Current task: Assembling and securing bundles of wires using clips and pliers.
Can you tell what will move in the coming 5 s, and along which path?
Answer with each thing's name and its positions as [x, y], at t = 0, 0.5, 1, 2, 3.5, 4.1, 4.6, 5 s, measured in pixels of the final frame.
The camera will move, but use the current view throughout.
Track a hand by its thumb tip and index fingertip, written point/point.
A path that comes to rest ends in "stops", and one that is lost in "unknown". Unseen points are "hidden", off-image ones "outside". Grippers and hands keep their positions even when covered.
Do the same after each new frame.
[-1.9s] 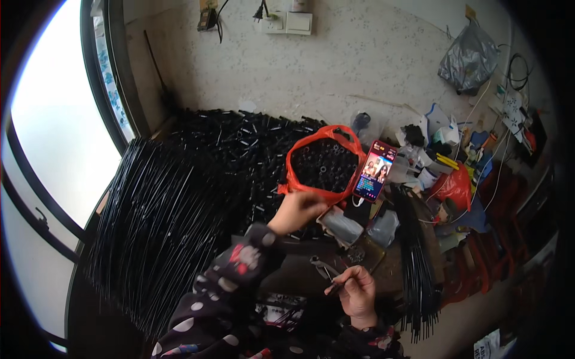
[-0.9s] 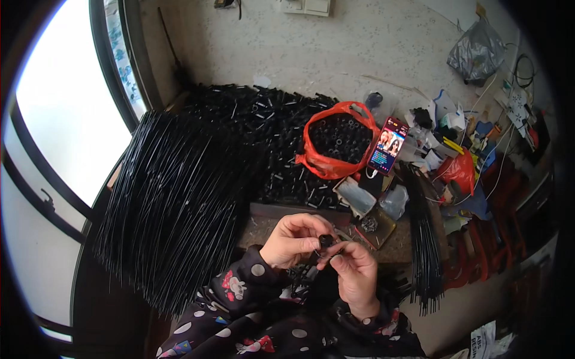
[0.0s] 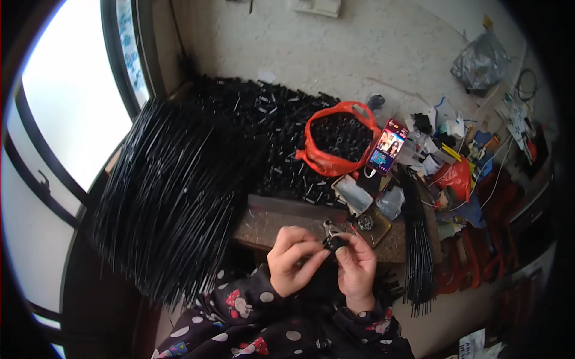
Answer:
green-handled pliers: [338, 233] [338, 233] [338, 233] [341, 246] [317, 255] [298, 272] [311, 266] [314, 273]
black plastic ring cap: [333, 243] [334, 243] [316, 258] [290, 252] hidden hidden hidden [273, 237]
bundle of thin black rods: [327, 260] [327, 262] [311, 280] [291, 260] hidden hidden hidden [275, 247]
left hand: [323, 253]/[320, 247] [326, 254]/[323, 242] [319, 269]/[328, 258] [310, 262]/[308, 260] [263, 215]/[289, 213] [255, 226]/[287, 223] [269, 224]/[290, 216] [301, 247]/[297, 218]
right hand: [338, 250]/[335, 236] [339, 248]/[338, 234] [312, 266]/[328, 236] [348, 275]/[348, 254] [339, 283]/[344, 276] [325, 293]/[304, 286] [319, 288]/[323, 248] [311, 308]/[304, 301]

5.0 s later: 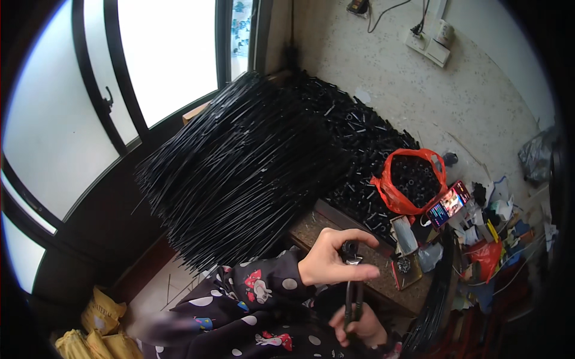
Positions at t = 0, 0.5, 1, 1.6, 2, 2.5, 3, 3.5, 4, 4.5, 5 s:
green-handled pliers: [354, 293] [349, 292] [346, 294] [353, 293] [343, 289] [395, 260] [389, 260] [434, 262] [429, 281] [429, 275] [423, 292]
black plastic ring cap: [349, 248] [345, 247] [346, 248] [347, 251] [344, 252] [349, 251] [343, 254] [373, 274] [366, 276] [362, 277] [366, 274]
bundle of thin black rods: [348, 257] [343, 255] [344, 256] [344, 259] [344, 258] [349, 257] [342, 260] [370, 280] [363, 284] stops
left hand: [373, 265]/[375, 239] [368, 285]/[369, 244] [365, 289]/[369, 245] [370, 274]/[370, 251] [369, 264]/[367, 244] [368, 273]/[372, 246] [363, 270]/[364, 252] [390, 294]/[397, 263] [384, 298]/[387, 257] [381, 297]/[385, 257] [382, 291]/[382, 249]
right hand: [339, 322]/[333, 314] [333, 333]/[328, 316] [333, 329]/[326, 312] [349, 317]/[343, 293] [327, 308]/[328, 308] [398, 275]/[404, 268] [399, 272]/[399, 269] [393, 275]/[398, 274] [374, 285]/[387, 281] [374, 286]/[386, 279] [372, 279]/[387, 279]

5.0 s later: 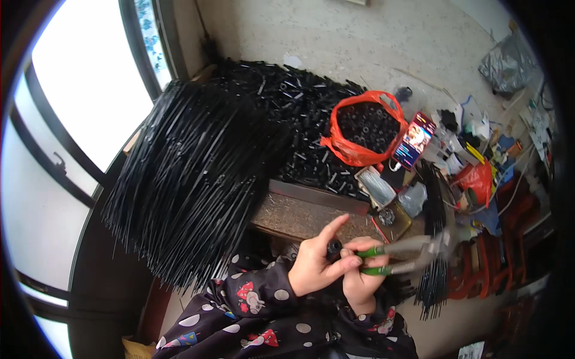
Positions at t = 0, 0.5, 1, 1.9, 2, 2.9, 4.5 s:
green-handled pliers: [404, 255] [332, 269] [336, 271] [343, 236] [344, 231] [354, 234] [354, 234]
black plastic ring cap: [334, 248] [279, 220] [296, 236] [291, 232] [288, 239] hidden hidden
bundle of thin black rods: [332, 257] [279, 228] [297, 245] [290, 239] [289, 246] [450, 206] hidden
left hand: [357, 262]/[344, 215] [312, 256]/[314, 199] [326, 243]/[318, 229] [314, 233]/[317, 215] [310, 242]/[317, 233] [320, 252]/[321, 238] [173, 150]/[168, 149]
right hand: [342, 252]/[358, 247] [338, 293]/[331, 287] [344, 299]/[336, 281] [345, 259]/[349, 248] [348, 248]/[359, 240] [451, 237]/[460, 228] unknown

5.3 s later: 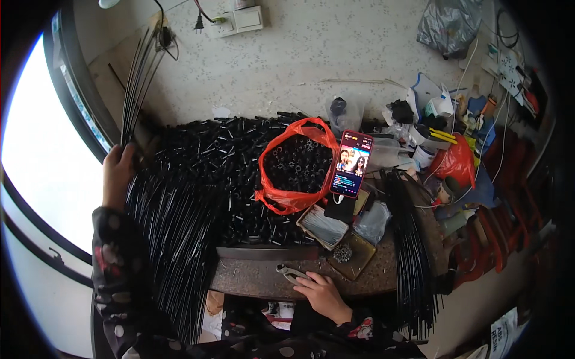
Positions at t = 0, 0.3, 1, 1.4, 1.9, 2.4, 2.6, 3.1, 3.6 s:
green-handled pliers: [301, 278] [315, 274] [271, 301] stops
bundle of thin black rods: [128, 126] [163, 127] [249, 225] [233, 214] [273, 289] [268, 271] [273, 270] [273, 270] [254, 275]
left hand: [140, 145]/[141, 155] [179, 144]/[181, 154] [250, 253]/[262, 246] [235, 249]/[247, 237] [275, 320]/[280, 314] [276, 296]/[264, 266] [274, 306]/[292, 295] [275, 308]/[288, 297] [273, 305]/[282, 294]
right hand: [309, 291]/[301, 287] [320, 288]/[314, 284] [256, 299]/[255, 286] [262, 306]/[259, 299] [292, 255]/[263, 272] [307, 273]/[261, 288] [307, 254]/[289, 257] [271, 291]/[257, 280] [257, 314]/[247, 302]

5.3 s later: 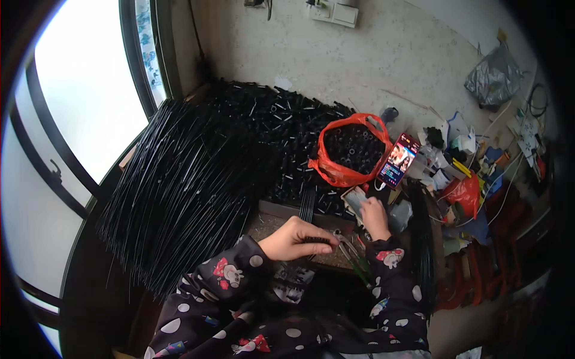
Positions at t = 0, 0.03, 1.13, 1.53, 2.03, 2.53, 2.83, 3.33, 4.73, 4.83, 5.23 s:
bundle of thin black rods: [306, 214] [305, 213] [303, 216] [304, 217] [301, 223] [305, 242] [296, 250] stops
short silver wire: hidden hidden hidden [335, 245] [323, 247] [302, 260] hidden hidden hidden hidden hidden
left hand: [326, 249]/[333, 242] [326, 250]/[334, 242] [327, 251]/[332, 243] [328, 256]/[334, 245] [327, 265]/[332, 256] [308, 268]/[315, 231] [287, 279]/[305, 245] [290, 284]/[302, 251] [287, 288]/[304, 250] stops

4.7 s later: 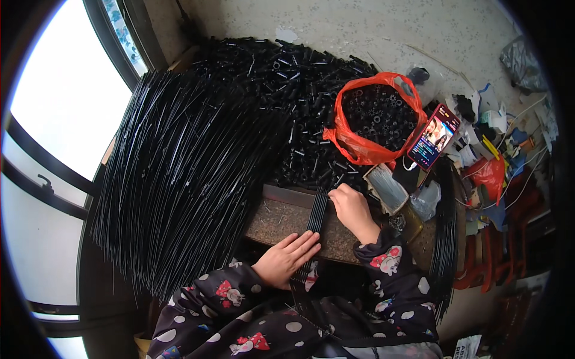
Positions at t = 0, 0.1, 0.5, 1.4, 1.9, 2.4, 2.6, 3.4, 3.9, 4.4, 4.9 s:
bundle of thin black rods: [311, 241] [310, 240] [312, 240] [311, 239] [310, 239] [310, 247] [309, 247] [310, 245] [311, 244] [338, 310] [281, 213]
short silver wire: [323, 193] [326, 196] [335, 200] [328, 192] hidden hidden hidden hidden hidden hidden hidden
short silver wire: hidden hidden hidden hidden hidden [328, 199] [331, 199] [336, 201] [311, 196] hidden hidden
right hand: [333, 198]/[333, 195] [339, 197]/[341, 193] [353, 207]/[346, 202] [344, 195]/[337, 194] [385, 193]/[388, 193] [348, 204]/[342, 199] [349, 205]/[344, 201] [358, 208]/[353, 203] [333, 233]/[328, 202] outside [320, 268]/[294, 262]

